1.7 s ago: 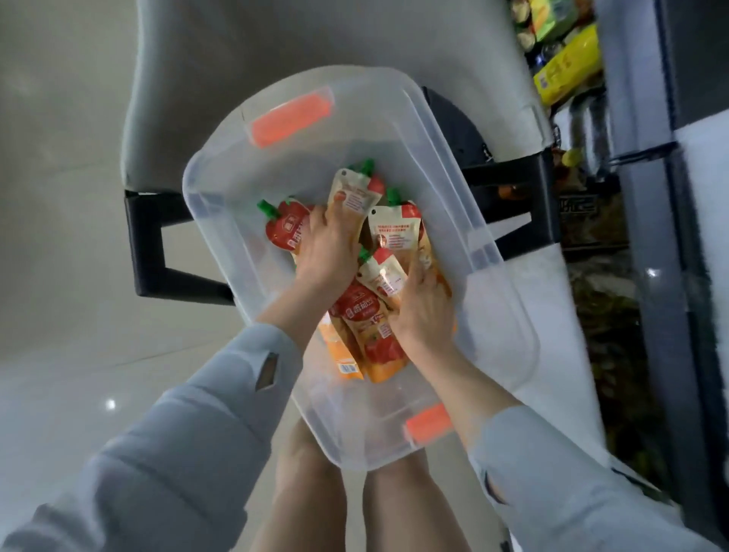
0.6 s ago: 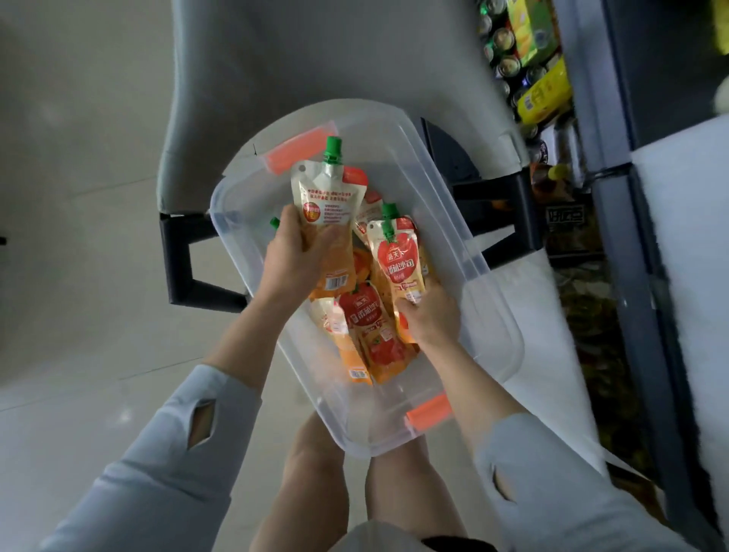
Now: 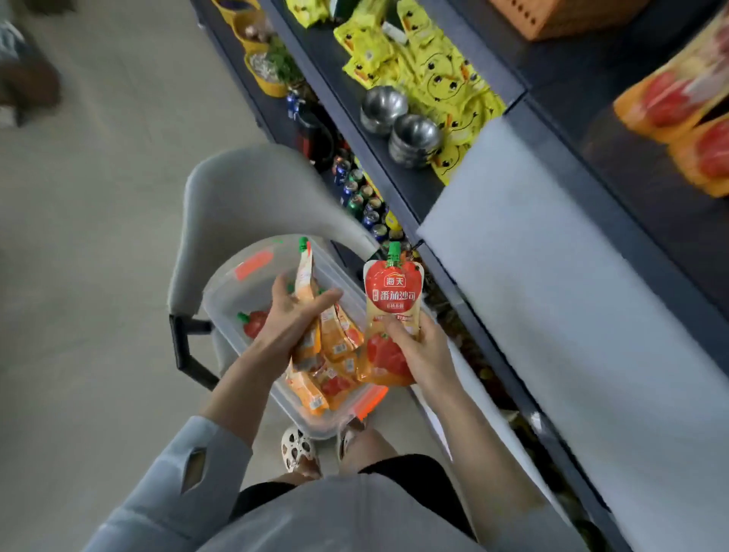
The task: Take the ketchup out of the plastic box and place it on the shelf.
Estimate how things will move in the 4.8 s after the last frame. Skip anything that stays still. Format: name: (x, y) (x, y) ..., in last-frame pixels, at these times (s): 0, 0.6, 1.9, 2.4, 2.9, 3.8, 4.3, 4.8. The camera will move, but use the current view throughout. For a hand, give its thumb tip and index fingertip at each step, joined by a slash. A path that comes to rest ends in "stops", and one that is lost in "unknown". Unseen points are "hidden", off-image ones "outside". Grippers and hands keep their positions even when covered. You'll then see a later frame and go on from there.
ketchup pouch with green cap: (391, 319) hidden outside hidden hidden hidden hidden hidden
ketchup pouch with green cap: (305, 307) (578, 303) outside outside outside outside outside outside
left hand: (342, 294)/(308, 271) (645, 294)/(630, 305) outside outside outside outside outside (517, 286)/(540, 268)
right hand: (383, 316)/(384, 312) outside outside outside outside outside outside (683, 337)/(681, 314)

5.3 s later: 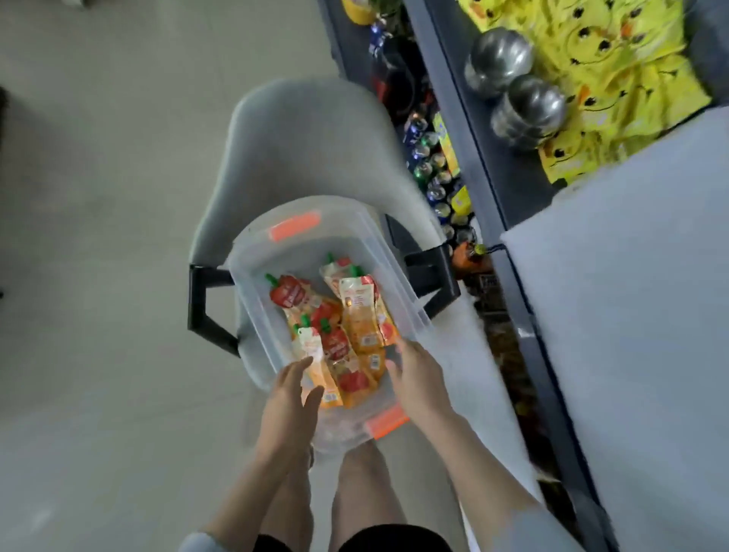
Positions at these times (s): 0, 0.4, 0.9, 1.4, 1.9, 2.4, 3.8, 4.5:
ketchup pouch with green cap: (361, 311) (343, 298) (334, 299) (335, 291) (395, 314) (701, 532) hidden hidden
ketchup pouch with green cap: (343, 359) (343, 359) (336, 350) (336, 354) (322, 335) (474, 349) outside outside
left hand: (319, 388)/(314, 358) (318, 346)/(301, 328) (325, 335)/(314, 318) (338, 327)/(317, 330) (324, 307)/(323, 303) (514, 320)/(509, 312) unknown
right hand: (388, 358)/(391, 333) (351, 316)/(369, 291) (337, 303)/(341, 284) (333, 299)/(338, 291) (382, 309)/(387, 298) (638, 404)/(613, 390) outside unknown

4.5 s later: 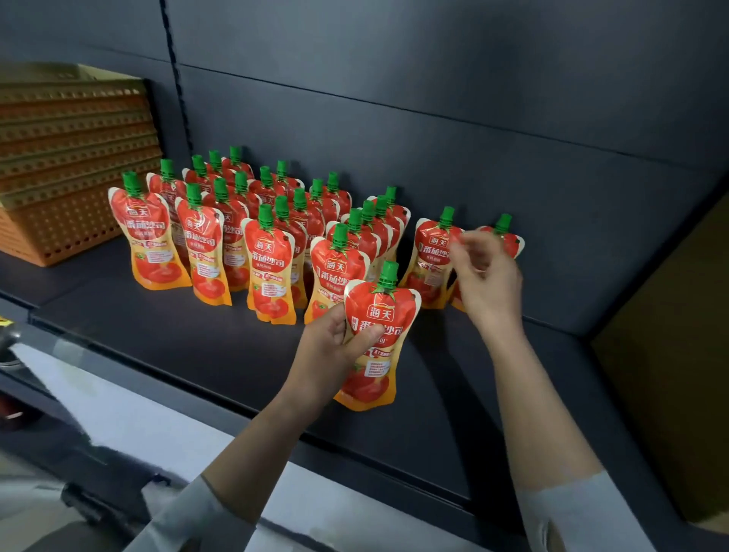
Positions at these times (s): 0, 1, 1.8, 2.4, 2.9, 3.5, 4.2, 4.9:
ketchup pouch with green cap: (375, 341) (431, 265) (434, 256) stops
left hand: (379, 327)/(379, 307) (416, 323)/(405, 290) (377, 353)/(389, 328) outside outside outside outside outside
right hand: (454, 242)/(459, 236) (444, 243)/(444, 235) (434, 286)/(449, 248) outside outside outside outside outside

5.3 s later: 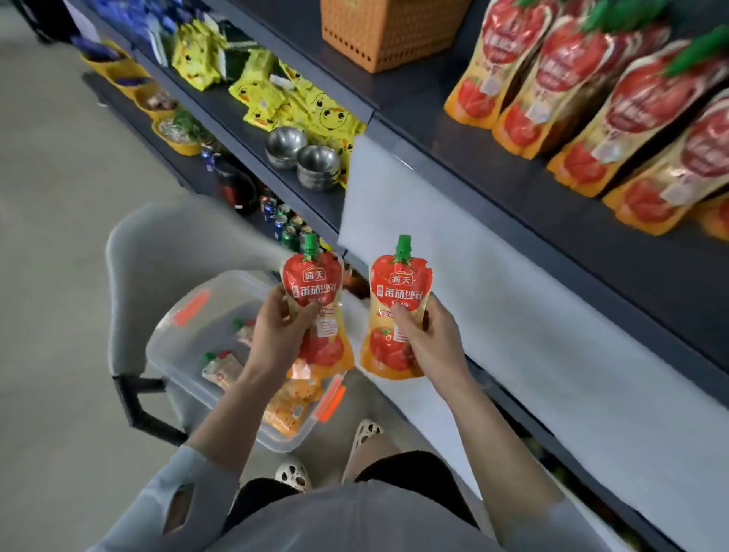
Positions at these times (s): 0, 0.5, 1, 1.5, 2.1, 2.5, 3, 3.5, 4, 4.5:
ketchup pouch with green cap: (396, 316) outside outside outside outside outside outside hidden hidden hidden
ketchup pouch with green cap: (317, 314) (561, 252) (702, 226) (690, 222) outside outside outside outside outside hidden
left hand: (316, 305)/(308, 288) (570, 243)/(571, 220) (728, 209)/(712, 180) (718, 207)/(697, 178) outside outside (712, 282)/(710, 244) (719, 272)/(720, 230) (682, 259)/(698, 237) (335, 325)/(340, 308)
right hand: (393, 305)/(396, 298) (700, 273)/(705, 259) outside outside outside outside outside outside outside (402, 326)/(396, 315)

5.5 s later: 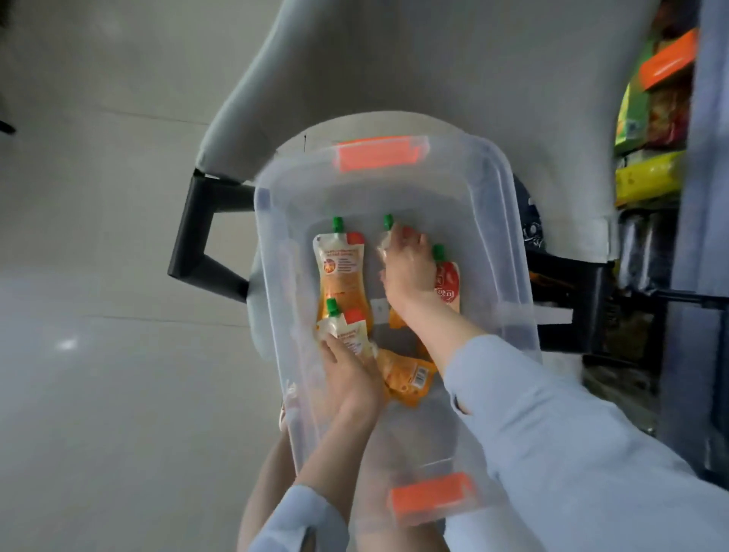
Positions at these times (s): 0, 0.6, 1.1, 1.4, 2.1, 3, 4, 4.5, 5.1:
ketchup pouch with green cap: (398, 273) (434, 336) (436, 378) (467, 384) hidden hidden hidden hidden hidden
ketchup pouch with green cap: (349, 341) (376, 343) (370, 361) (382, 377) hidden hidden hidden hidden hidden
left hand: (366, 352)/(324, 327) (385, 356)/(366, 305) (375, 329)/(367, 319) (407, 365)/(387, 337) outside unknown
right hand: (390, 260)/(406, 229) (450, 301)/(432, 290) (430, 324)/(409, 332) (456, 354)/(444, 344) unknown

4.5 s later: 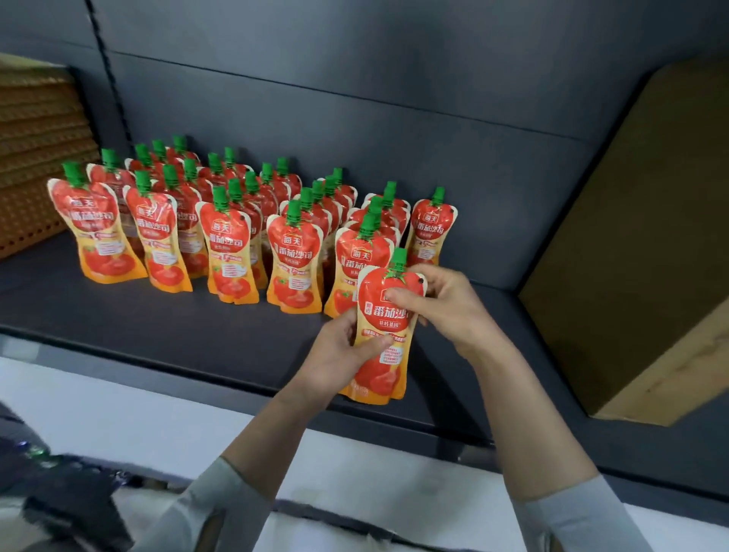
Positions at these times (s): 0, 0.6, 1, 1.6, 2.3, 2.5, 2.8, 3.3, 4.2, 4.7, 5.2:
ketchup pouch with green cap: (383, 332) (444, 264) (433, 248) (434, 246) hidden hidden hidden hidden hidden hidden hidden
ketchup pouch with green cap: outside outside outside outside outside outside outside outside outside outside (117, 511)
left hand: (393, 335)/(389, 310) (431, 320)/(420, 281) (428, 303)/(414, 268) (413, 331)/(415, 303) outside outside outside outside outside outside outside
right hand: (391, 294)/(391, 285) (451, 238)/(456, 233) (441, 224)/(448, 217) (450, 261)/(466, 237) outside/(86, 549) outside outside outside outside outside (3, 534)/(19, 518)

